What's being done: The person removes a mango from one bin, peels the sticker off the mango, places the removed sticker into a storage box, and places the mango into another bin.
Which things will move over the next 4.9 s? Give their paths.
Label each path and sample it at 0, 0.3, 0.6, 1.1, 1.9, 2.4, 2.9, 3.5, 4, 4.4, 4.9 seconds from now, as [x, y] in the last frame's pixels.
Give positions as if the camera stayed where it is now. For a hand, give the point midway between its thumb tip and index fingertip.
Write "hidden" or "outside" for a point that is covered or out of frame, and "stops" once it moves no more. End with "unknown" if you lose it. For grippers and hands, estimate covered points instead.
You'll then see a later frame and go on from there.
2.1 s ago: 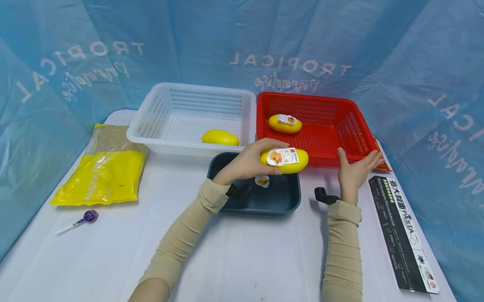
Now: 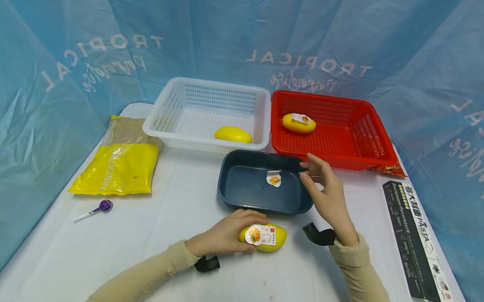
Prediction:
white and orange sticker: [260, 235] [256, 232] [256, 232] [257, 232] [257, 232] [260, 232] [295, 189] [286, 185] [283, 190] stops
right hand: [297, 166] [275, 195] [267, 215] [261, 224] [261, 223] [259, 214] [292, 176] [282, 185] [277, 195] [274, 194] [270, 188]

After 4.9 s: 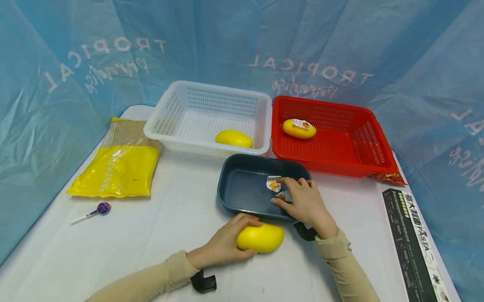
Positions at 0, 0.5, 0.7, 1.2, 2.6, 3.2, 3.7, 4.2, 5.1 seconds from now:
yellow mango: [260, 237] [260, 237] [260, 237] [260, 241] [253, 238] [252, 243] [252, 244] [253, 245] [251, 225]
left hand: [254, 237] [254, 236] [254, 237] [253, 239] [198, 161] [162, 130] [155, 125] stops
right hand: [270, 193] [270, 200] [270, 200] [270, 198] [240, 238] [237, 242] [240, 243] [241, 245] [239, 223]

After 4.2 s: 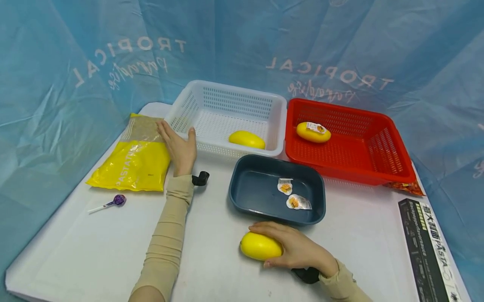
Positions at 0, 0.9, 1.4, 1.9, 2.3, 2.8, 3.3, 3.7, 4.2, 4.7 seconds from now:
yellow mango: [262, 246] [262, 226] [275, 169] [273, 137] [266, 122] [259, 116] [253, 120] [252, 128] [250, 133] [249, 134]
right hand: [251, 245] [250, 223] [265, 166] [264, 130] [257, 115] [248, 109] [242, 114] [240, 121] [241, 125] [241, 127]

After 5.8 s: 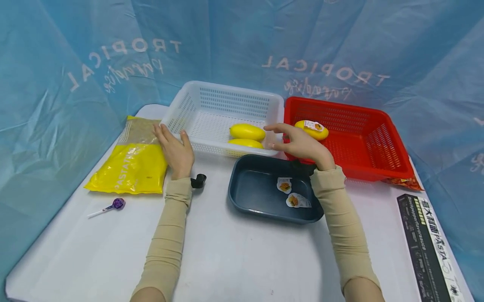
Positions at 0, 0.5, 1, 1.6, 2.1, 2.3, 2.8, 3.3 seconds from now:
left hand: [168, 127] [168, 127] [189, 125] [244, 142] [280, 140] [293, 138] [309, 127] [313, 119]
right hand: [262, 139] [282, 152] [303, 154] [365, 148] [396, 158] [399, 161] [392, 161] [395, 162]

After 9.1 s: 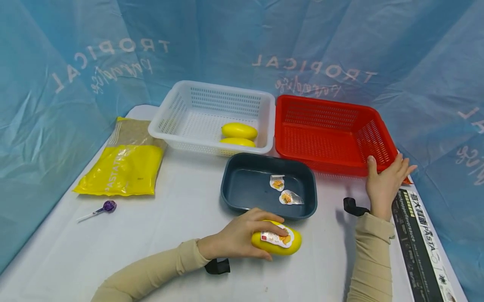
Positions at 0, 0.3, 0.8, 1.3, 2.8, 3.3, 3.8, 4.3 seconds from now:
yellow mango: [277, 237] [270, 240] [264, 240] stops
white and orange sticker: [277, 236] [270, 239] [265, 237] [261, 234] [259, 240] [255, 240] [259, 220] [275, 196]
left hand: [273, 245] [267, 247] [262, 245] [254, 234] [250, 234] [249, 236] stops
right hand: [381, 155] [368, 148] [312, 155] [272, 193] [246, 228] [246, 234] [256, 218] [267, 193]

